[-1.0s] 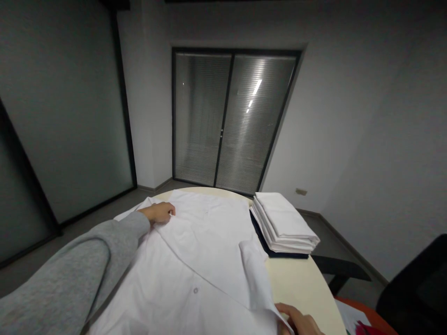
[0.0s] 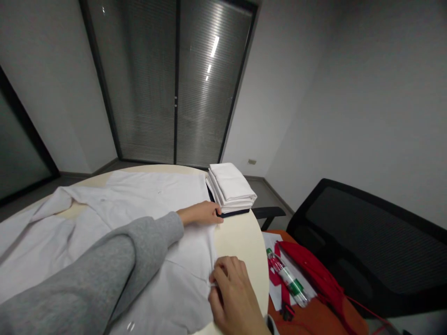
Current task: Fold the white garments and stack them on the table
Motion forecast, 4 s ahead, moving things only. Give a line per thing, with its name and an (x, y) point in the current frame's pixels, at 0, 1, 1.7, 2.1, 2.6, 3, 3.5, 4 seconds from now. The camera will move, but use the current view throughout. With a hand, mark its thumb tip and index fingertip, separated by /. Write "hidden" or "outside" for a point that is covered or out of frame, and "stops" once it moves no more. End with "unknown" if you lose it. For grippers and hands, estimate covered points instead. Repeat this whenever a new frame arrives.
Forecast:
white button-up shirt: (150, 244) (141, 256) (137, 259) (142, 249) (136, 258) (149, 252) (142, 248) (134, 244)
left hand: (219, 218)/(219, 217) (72, 204)/(67, 192) (111, 154)/(121, 159) (100, 307)/(112, 260) outside (14, 273)/(43, 256) (72, 233)/(79, 234) (52, 230)/(62, 222)
right hand: (219, 289)/(212, 286) (211, 276)/(215, 279) (193, 237)/(196, 222) (174, 204)/(193, 193) (177, 207)/(186, 204) (189, 210)/(189, 194) (165, 202)/(171, 193) (189, 183)/(187, 178)

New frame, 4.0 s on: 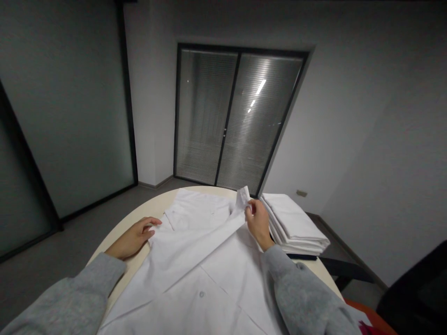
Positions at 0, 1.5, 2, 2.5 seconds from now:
white button-up shirt: (203, 261) (206, 261) (202, 278) (197, 302)
left hand: (158, 231)/(160, 225) (167, 279)/(174, 254) unknown
right hand: (249, 211)/(246, 206) (238, 246)/(232, 231) unknown

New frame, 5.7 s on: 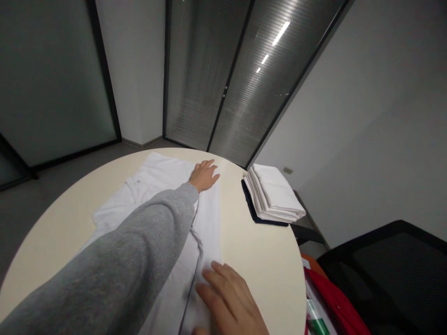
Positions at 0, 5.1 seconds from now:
white button-up shirt: (171, 233) (199, 214)

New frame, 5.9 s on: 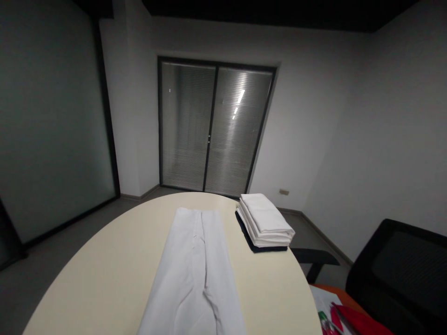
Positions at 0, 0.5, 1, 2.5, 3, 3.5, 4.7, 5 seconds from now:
white button-up shirt: (194, 277) (186, 325) (191, 305) (191, 286) (185, 295) (194, 270) (186, 319) (184, 324)
right hand: outside/(193, 314) outside (233, 288)/(225, 289) outside/(190, 294) outside/(191, 297) (217, 221)/(220, 222) (228, 285)/(222, 281) (231, 293)/(223, 291)

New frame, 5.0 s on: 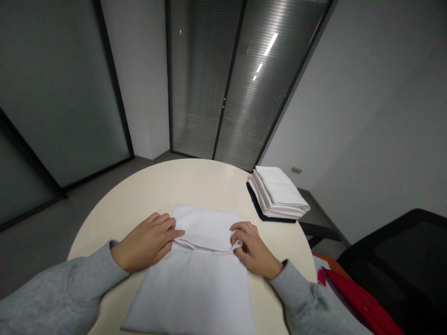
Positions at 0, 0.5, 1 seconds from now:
white button-up shirt: (199, 265) (201, 263) (199, 253)
left hand: (172, 238)/(185, 236) (195, 274)/(209, 245) (202, 302)/(226, 281)
right hand: (240, 250)/(233, 247) (242, 253)/(234, 252) (208, 227)/(210, 213)

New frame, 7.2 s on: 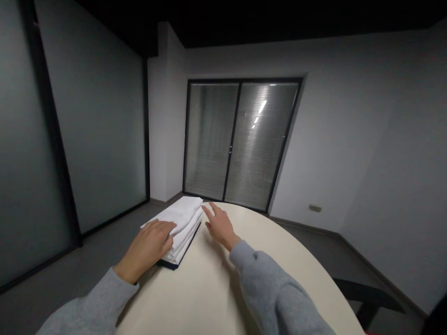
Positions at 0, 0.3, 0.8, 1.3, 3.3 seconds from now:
white button-up shirt: (177, 216) (172, 215) (234, 325) (233, 301) hidden
left hand: (169, 237)/(176, 228) (160, 211)/(166, 207) (208, 277)/(213, 270) (231, 249)/(231, 250) unknown
right hand: (207, 224)/(202, 209) (192, 218)/(187, 213) (261, 313)/(251, 291) (280, 283)/(274, 270) unknown

